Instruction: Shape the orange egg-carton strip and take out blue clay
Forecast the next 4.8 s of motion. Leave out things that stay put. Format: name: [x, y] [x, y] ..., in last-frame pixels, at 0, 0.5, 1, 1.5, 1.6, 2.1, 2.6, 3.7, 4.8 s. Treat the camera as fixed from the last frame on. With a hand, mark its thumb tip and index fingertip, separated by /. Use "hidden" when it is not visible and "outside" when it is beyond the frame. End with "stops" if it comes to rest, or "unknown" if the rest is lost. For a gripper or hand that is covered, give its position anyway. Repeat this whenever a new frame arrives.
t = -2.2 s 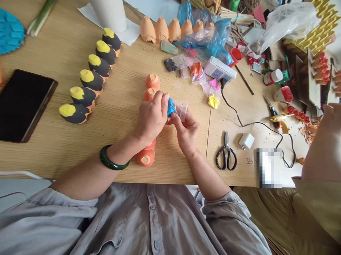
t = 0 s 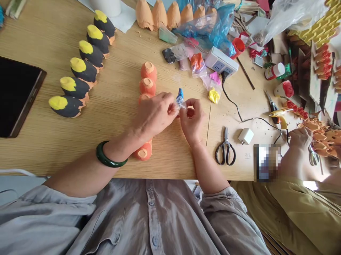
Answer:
small clear bag of blue clay: [180, 99] [175, 105] [181, 109] [176, 99] [176, 98] [172, 100] [169, 97] [172, 101] [170, 102]
left hand: [172, 105]/[171, 107] [168, 109]/[176, 98] [176, 115]/[188, 100] [172, 105]/[182, 90] [172, 105]/[182, 91] [175, 74]/[162, 101] [167, 71]/[157, 95] [171, 75]/[160, 98] [174, 78]/[162, 101]
right hand: [179, 105]/[183, 108] [176, 107]/[178, 104] [179, 101]/[180, 104] [181, 103]/[178, 100] [179, 105]/[174, 99] [169, 111]/[163, 109] [174, 111]/[161, 101] [164, 114]/[162, 95] [167, 117]/[160, 107]

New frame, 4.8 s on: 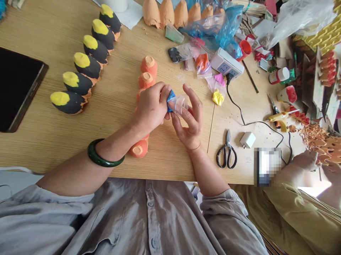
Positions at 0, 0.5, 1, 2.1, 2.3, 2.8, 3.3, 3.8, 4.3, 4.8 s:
small clear bag of blue clay: [175, 103] [174, 102] [174, 104] [182, 91] [180, 91] [178, 92] [174, 97] stops
left hand: [180, 78]/[166, 101] [175, 77]/[164, 95] [177, 81]/[164, 97] [181, 108]/[171, 108] [171, 105]/[169, 108] [171, 106]/[167, 107] [169, 108]/[165, 97] [174, 110]/[168, 97] [174, 108]/[168, 94] [174, 109]/[173, 93]
right hand: [170, 118]/[165, 107] [168, 113]/[166, 111] [165, 116]/[163, 107] [176, 105]/[174, 106] [175, 107]/[172, 106] [171, 106]/[169, 105] [168, 109]/[165, 111] [170, 109]/[166, 110] [164, 108]/[165, 106] [171, 105]/[167, 106]

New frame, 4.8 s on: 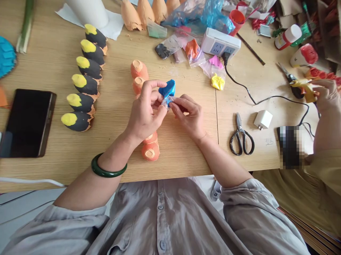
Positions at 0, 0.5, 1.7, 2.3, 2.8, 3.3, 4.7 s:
small clear bag of blue clay: [168, 91] [167, 94] [166, 96] [165, 96] [165, 95] [160, 105] [158, 100]
left hand: [172, 105]/[167, 89] [166, 107]/[167, 106] [170, 101]/[163, 106] [163, 109]/[164, 107] [167, 106]/[166, 107] [162, 87]/[156, 97] [153, 86]/[148, 89]
right hand: [168, 102]/[165, 103] [170, 105]/[164, 108] [163, 105]/[165, 107] [167, 104]/[165, 106] [166, 105]/[166, 107] [162, 114]/[165, 113] [181, 89]/[176, 97]

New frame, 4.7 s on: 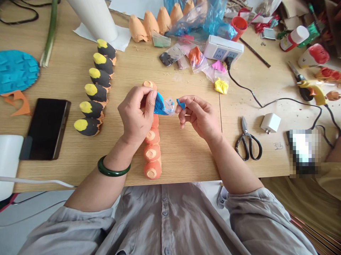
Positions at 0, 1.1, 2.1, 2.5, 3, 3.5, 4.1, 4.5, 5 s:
small piece of blue clay: [181, 104] [175, 112] hidden hidden hidden hidden hidden hidden hidden
left hand: [157, 93]/[153, 95] [161, 97]/[160, 101] [169, 99]/[166, 97] [166, 99]/[165, 95] [167, 99]/[164, 95] [165, 98]/[163, 93] [163, 96]/[161, 92] [162, 97]/[162, 92] [167, 102]/[169, 93]
right hand: [184, 96]/[179, 102] [173, 106]/[174, 115] [173, 107]/[174, 114] [173, 106]/[174, 112] [173, 104]/[175, 109] [181, 92]/[184, 105] [179, 94]/[179, 105] [181, 102]/[179, 103] [173, 105]/[177, 113]

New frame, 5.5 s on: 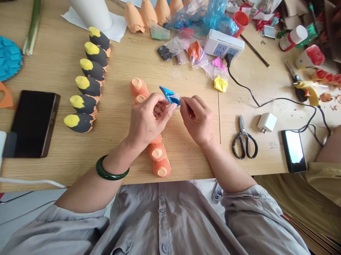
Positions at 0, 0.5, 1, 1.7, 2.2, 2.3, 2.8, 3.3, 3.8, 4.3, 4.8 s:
left hand: [181, 106]/[168, 109] [173, 102]/[165, 104] [173, 102]/[169, 105] [171, 103]/[171, 104] [171, 103]/[173, 104] [172, 105]/[173, 103] [173, 103]/[173, 101] [175, 106]/[174, 96] [178, 104]/[171, 100] [174, 102]/[168, 106] [172, 104]/[166, 113]
right hand: [179, 98]/[174, 105] [173, 105]/[168, 103] [172, 105]/[168, 105] [172, 105]/[168, 104] [177, 106]/[170, 103] [177, 106]/[171, 103] [177, 105]/[171, 103] [178, 106]/[171, 96] [171, 107]/[167, 92] [167, 112]/[162, 96] [174, 106]/[168, 95]

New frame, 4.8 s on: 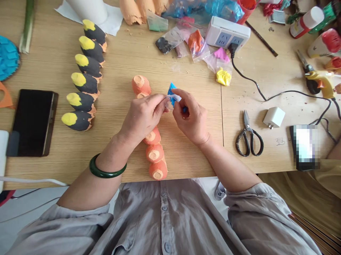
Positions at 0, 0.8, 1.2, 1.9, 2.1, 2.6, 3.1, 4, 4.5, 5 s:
small clear bag of blue clay: [173, 94] [172, 97] [171, 96] [173, 94] [174, 94] [168, 107] [171, 107] [169, 110] [170, 107] [170, 107]
left hand: [171, 99]/[166, 110] [169, 99]/[168, 102] [171, 96]/[171, 99] [169, 97]/[165, 88] [165, 90]/[162, 94] [177, 111]/[173, 101] [164, 108]/[175, 96] [166, 109]/[175, 101] [164, 108]/[176, 98] [165, 107]/[176, 97]
right hand: [174, 102]/[168, 91] [173, 104]/[164, 97] [175, 102]/[166, 96] [175, 100]/[170, 94] [180, 95]/[174, 89] [177, 95]/[179, 104] [169, 91]/[175, 106] [164, 97]/[175, 104] [171, 95]/[184, 103] [175, 95]/[189, 105]

